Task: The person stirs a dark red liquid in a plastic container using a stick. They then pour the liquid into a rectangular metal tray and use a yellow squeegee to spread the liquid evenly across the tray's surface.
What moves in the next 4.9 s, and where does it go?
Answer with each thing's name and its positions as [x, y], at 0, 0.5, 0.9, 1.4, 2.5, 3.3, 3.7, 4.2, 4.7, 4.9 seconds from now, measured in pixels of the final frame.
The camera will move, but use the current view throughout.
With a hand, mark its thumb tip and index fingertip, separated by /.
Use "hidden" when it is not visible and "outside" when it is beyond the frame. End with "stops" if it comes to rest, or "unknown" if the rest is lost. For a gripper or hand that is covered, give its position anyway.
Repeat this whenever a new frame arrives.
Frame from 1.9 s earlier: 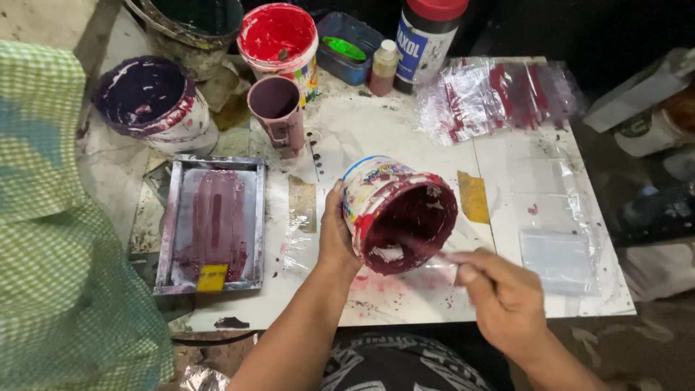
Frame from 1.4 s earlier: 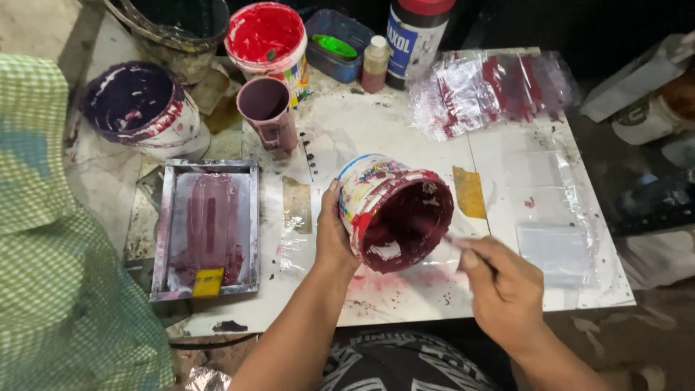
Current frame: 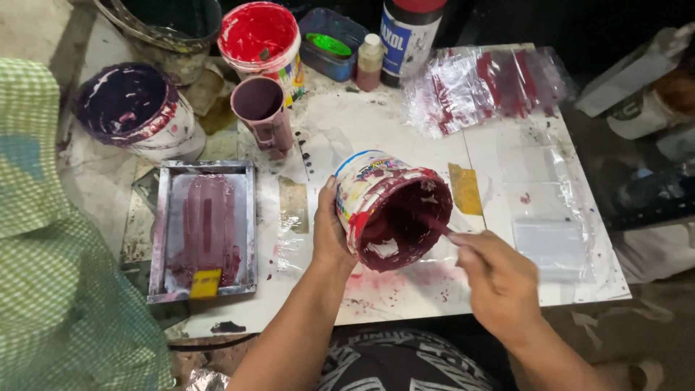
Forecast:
ink-stained stirring stick: [440, 228] [442, 234] [440, 237] [444, 234] [437, 238] [431, 250] [442, 228] [439, 238] [422, 261] [443, 234]
right hand: [462, 252]/[452, 238] [458, 254]/[448, 242] [467, 254]/[456, 241] [462, 253]/[449, 241] [471, 258]/[458, 243] [449, 262]/[439, 252] [460, 253]/[451, 242] [456, 256]/[446, 243] [456, 287]/[441, 276] [467, 261]/[457, 247]

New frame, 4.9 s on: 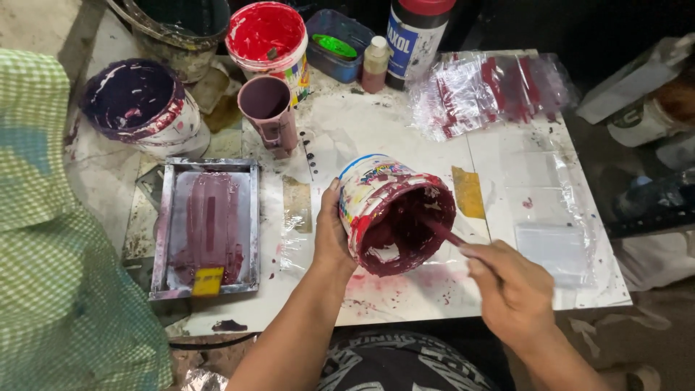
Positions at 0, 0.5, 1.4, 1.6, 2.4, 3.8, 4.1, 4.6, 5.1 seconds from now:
ink-stained stirring stick: [447, 236] [430, 252] [428, 255] [431, 257] [429, 252] [428, 253] [441, 237] [440, 235] [430, 261]
right hand: [471, 263]/[461, 249] [463, 267]/[450, 257] [447, 270]/[435, 259] [449, 266]/[441, 254] [466, 266]/[447, 260] [465, 268]/[446, 262] [470, 257]/[458, 246] [471, 273]/[462, 257] [466, 294]/[454, 278]

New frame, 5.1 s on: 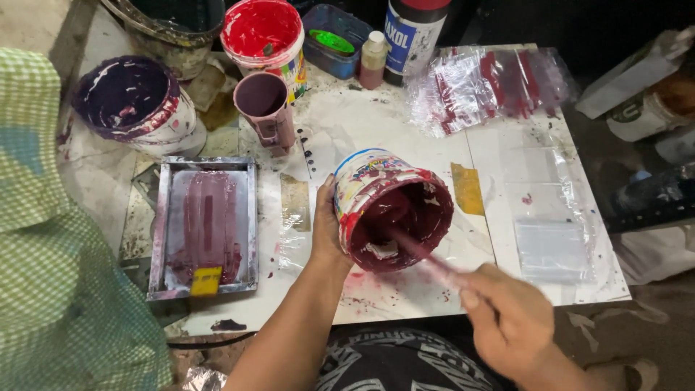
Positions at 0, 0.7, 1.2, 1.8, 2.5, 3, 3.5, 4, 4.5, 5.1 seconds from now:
ink-stained stirring stick: [430, 260] [416, 254] [434, 242] [432, 240] [426, 255] [424, 258] [434, 247] [428, 258] stops
right hand: [467, 292]/[455, 276] [435, 278]/[425, 266] [451, 265]/[443, 250] [463, 260]/[450, 246] [454, 271]/[439, 259] [439, 273]/[431, 263] [448, 264]/[439, 249] [443, 272]/[435, 260] [446, 271]/[439, 260] [467, 274]/[451, 261]

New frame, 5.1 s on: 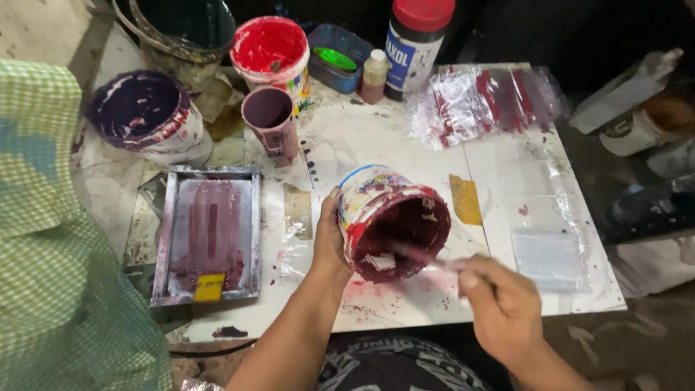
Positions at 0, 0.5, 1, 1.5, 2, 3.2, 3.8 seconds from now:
ink-stained stirring stick: [430, 261] [436, 262] [439, 249] [423, 268] [427, 260] [423, 263] [430, 256]
right hand: [466, 279]/[451, 267] [461, 282]/[447, 272] [459, 291]/[451, 276] [456, 291]/[438, 280] [464, 278]/[446, 271] [460, 283]/[440, 276] [451, 273]/[441, 263]

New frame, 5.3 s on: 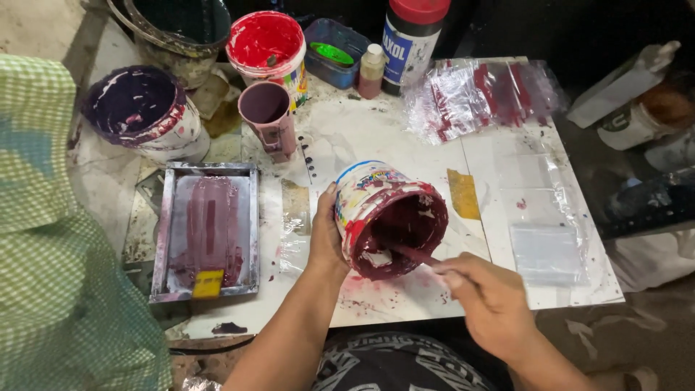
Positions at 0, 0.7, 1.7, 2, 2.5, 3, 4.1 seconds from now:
ink-stained stirring stick: [419, 257] [421, 259] [427, 222] [383, 251] [409, 224] [393, 257] [398, 256]
left hand: [335, 185]/[356, 185] [336, 185]/[354, 186] [329, 182]/[351, 188] [327, 183]/[345, 196] [326, 182]/[353, 189] [330, 183]/[357, 191] [329, 182]/[346, 190]
right hand: [451, 276]/[434, 271] [446, 279]/[432, 273] [442, 257]/[438, 244] [405, 288]/[396, 275] [433, 269]/[425, 253] [408, 294]/[399, 285] [416, 289]/[409, 275]

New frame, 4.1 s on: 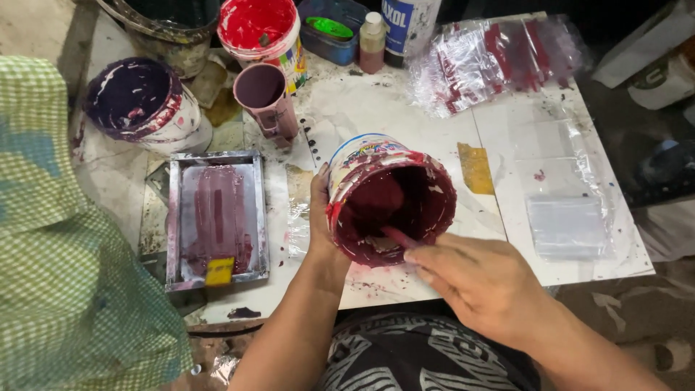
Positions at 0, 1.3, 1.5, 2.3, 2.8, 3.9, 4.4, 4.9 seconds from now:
ink-stained stirring stick: [400, 238] [407, 228] [407, 225] [426, 198] [417, 224] [428, 218] [442, 195] [436, 232]
left hand: [329, 164]/[348, 172] [329, 163]/[350, 170] [331, 163]/[350, 168] [334, 163]/[350, 166] [332, 161]/[355, 165] stops
right hand: [419, 272]/[411, 257] [437, 256]/[422, 244] [434, 251]/[422, 240] [458, 233]/[445, 214] [452, 248]/[436, 238] [457, 243]/[442, 233] [474, 230]/[463, 210] [452, 245]/[448, 241]

